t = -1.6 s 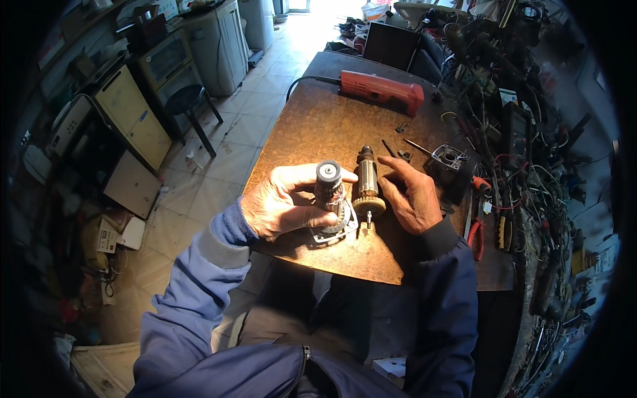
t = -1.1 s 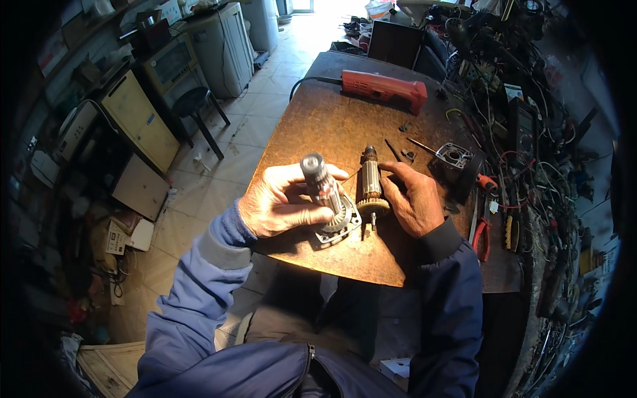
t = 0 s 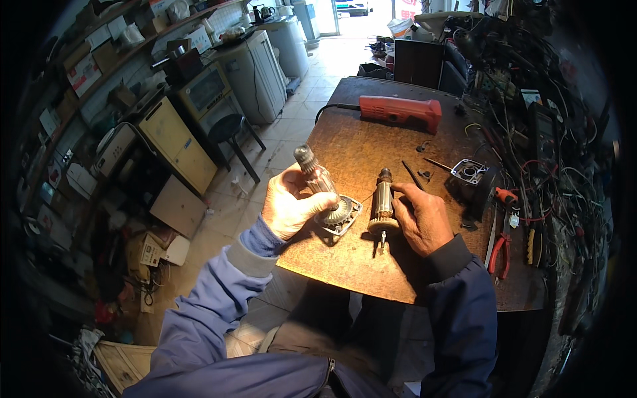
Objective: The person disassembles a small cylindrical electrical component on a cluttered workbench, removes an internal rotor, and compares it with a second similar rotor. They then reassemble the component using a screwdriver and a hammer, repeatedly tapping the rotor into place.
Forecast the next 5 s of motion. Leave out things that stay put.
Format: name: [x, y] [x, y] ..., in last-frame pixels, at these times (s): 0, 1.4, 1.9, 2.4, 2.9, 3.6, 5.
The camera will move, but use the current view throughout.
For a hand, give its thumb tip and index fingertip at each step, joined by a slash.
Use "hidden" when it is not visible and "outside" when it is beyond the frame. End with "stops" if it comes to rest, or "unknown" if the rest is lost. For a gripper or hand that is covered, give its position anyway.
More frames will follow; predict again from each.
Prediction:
rotor with silver bearing plate: [322, 187] [337, 208] [327, 185] [333, 190] [339, 195] [337, 182] [318, 176]
bare rotor with tan fan: [383, 204] [383, 204] [383, 204] [385, 203] [387, 201] [420, 198] [420, 198]
left hand: [334, 198]/[325, 175] [339, 230]/[344, 195] [328, 187]/[329, 171] [334, 195]/[336, 172] [341, 202]/[348, 172] [339, 187]/[344, 170] [311, 167]/[327, 173]
right hand: [397, 202]/[396, 189] [397, 201]/[396, 188] [397, 202]/[396, 189] [396, 202]/[397, 190] [403, 195]/[407, 188] outside/[248, 397] [375, 247]/[379, 245]

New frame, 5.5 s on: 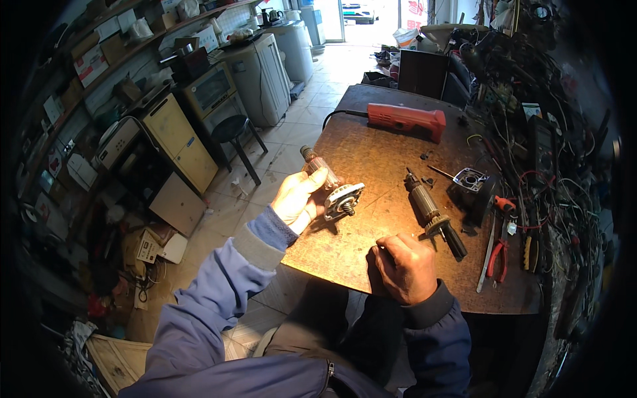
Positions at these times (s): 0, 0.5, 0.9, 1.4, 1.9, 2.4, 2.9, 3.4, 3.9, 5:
rotor with silver bearing plate: [325, 179] [324, 178] [331, 178] [329, 177] [331, 180] [343, 188] [350, 200] [351, 201] [348, 199] [346, 197]
bare rotor with tan fan: [424, 204] [424, 204] [424, 204] [424, 204] [424, 204] [411, 181] [378, 186] stops
left hand: [320, 169]/[335, 178] [321, 170]/[333, 176] [331, 175]/[335, 168] [331, 177]/[333, 166] [331, 179]/[335, 174] [347, 191]/[350, 181] [352, 202]/[359, 191] [353, 204]/[358, 192] [350, 201]/[356, 190] [347, 196]/[353, 186]
right hand: [379, 250]/[382, 247] [378, 250]/[382, 247] [378, 250]/[382, 247] [378, 251]/[383, 248] [417, 220]/[431, 214] [410, 192]/[416, 188] [381, 194]/[373, 189] [380, 203]/[372, 194] [379, 203]/[371, 194] [378, 197]/[370, 192]

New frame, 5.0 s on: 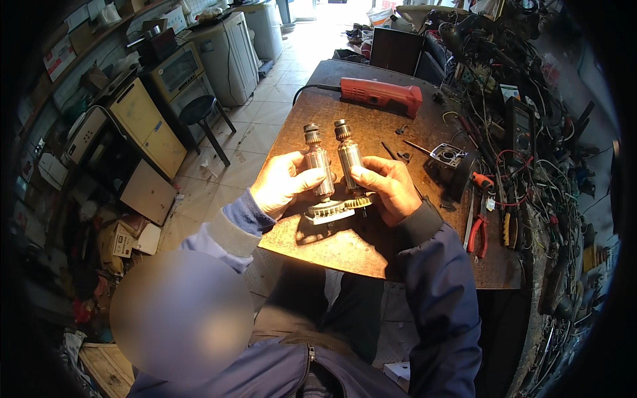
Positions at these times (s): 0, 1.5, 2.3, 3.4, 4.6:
left hand: [321, 172]/[327, 162] [317, 168]/[325, 163] [320, 169]/[328, 165] [326, 177]/[330, 166] [329, 183]/[330, 165]

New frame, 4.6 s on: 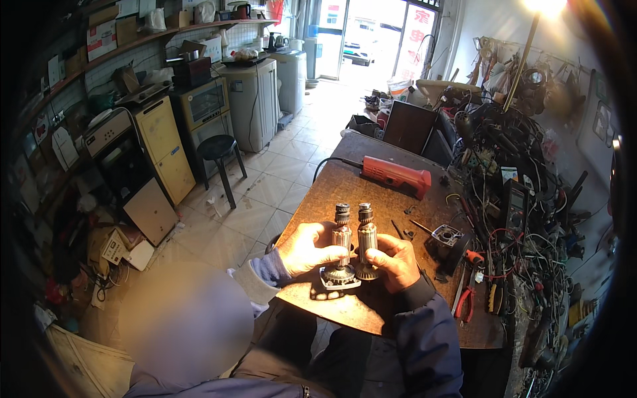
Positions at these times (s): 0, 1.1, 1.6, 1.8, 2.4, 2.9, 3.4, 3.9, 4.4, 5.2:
rotor with silver bearing plate: [340, 245] [341, 243] [338, 241] [339, 238] [337, 237] [337, 237] [337, 237] [330, 234] [330, 232] [330, 228]
bare rotor with tan fan: [367, 242] [370, 241] [367, 237] [369, 235] [368, 235] [367, 235] [368, 235] [378, 237] [385, 234] [394, 235]
left hand: [346, 251]/[347, 235] [344, 250]/[346, 236] [340, 245]/[344, 234] [340, 237]/[346, 229] [340, 231]/[343, 226] [339, 231]/[343, 228] [338, 230]/[343, 228] [334, 230]/[336, 227] [332, 228]/[335, 221] [337, 232]/[337, 222]
right hand: [368, 255]/[362, 241] [369, 253]/[363, 240] [368, 251]/[361, 237] [371, 245]/[362, 236] [369, 242]/[361, 234] [368, 242]/[360, 234] [369, 242]/[361, 236] [376, 248]/[387, 237] [388, 244]/[400, 238] [344, 269]/[365, 233]

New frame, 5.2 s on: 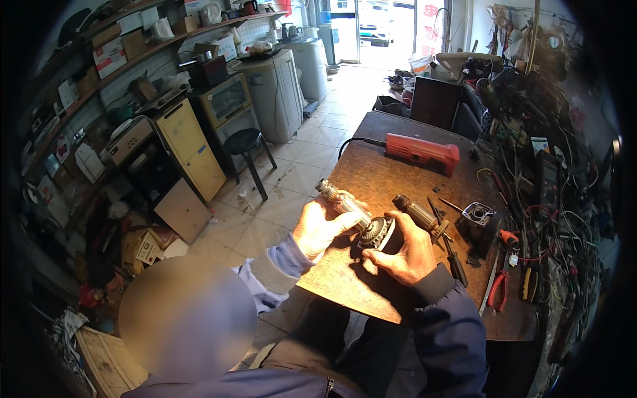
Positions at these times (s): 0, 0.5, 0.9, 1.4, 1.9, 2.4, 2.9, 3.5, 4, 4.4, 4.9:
left hand: [357, 215]/[359, 205] [354, 213]/[357, 205] [340, 199]/[352, 203] [334, 197]/[346, 201] [333, 196]/[346, 200] [337, 198]/[346, 196] [335, 197]/[346, 198] [344, 204]/[350, 200] [345, 204]/[350, 199] [337, 198]/[348, 200] [332, 196]/[344, 198]
right hand: [368, 254]/[389, 214] [365, 253]/[388, 212] [366, 247]/[383, 214] [372, 239]/[389, 224] [374, 238]/[384, 232] [381, 235]/[385, 228] [379, 235]/[385, 227] [367, 247]/[389, 204] [367, 247]/[388, 207] [369, 241]/[388, 210] [377, 236]/[384, 224]

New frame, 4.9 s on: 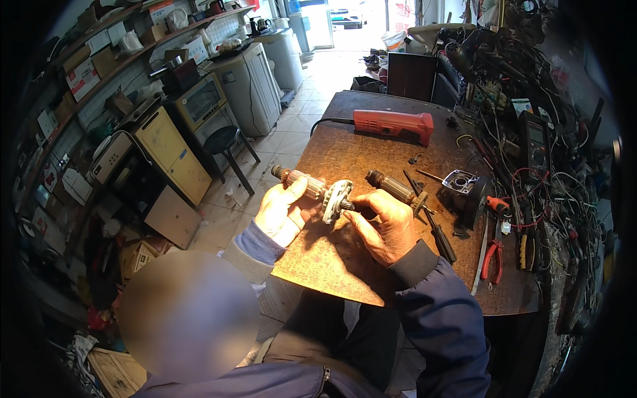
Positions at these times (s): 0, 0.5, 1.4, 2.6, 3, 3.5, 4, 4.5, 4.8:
rotor with silver bearing plate: [312, 189] [313, 187] [321, 192] [326, 193] [339, 212] [307, 202] [293, 199] stops
left hand: [300, 180]/[313, 181] [307, 185]/[315, 174] [326, 200]/[325, 178] [318, 194]/[323, 180] [330, 222]/[344, 209] [321, 207]/[322, 197] [308, 194]/[307, 184] [310, 197]/[307, 187] [320, 206]/[315, 197]
right hand: [350, 216]/[356, 203] [344, 227]/[352, 188] [349, 221]/[354, 191] [358, 213]/[363, 184] [364, 213]/[371, 178] [344, 228]/[359, 189] [448, 294]/[457, 293] [479, 280]/[481, 286] [487, 279]/[486, 288]

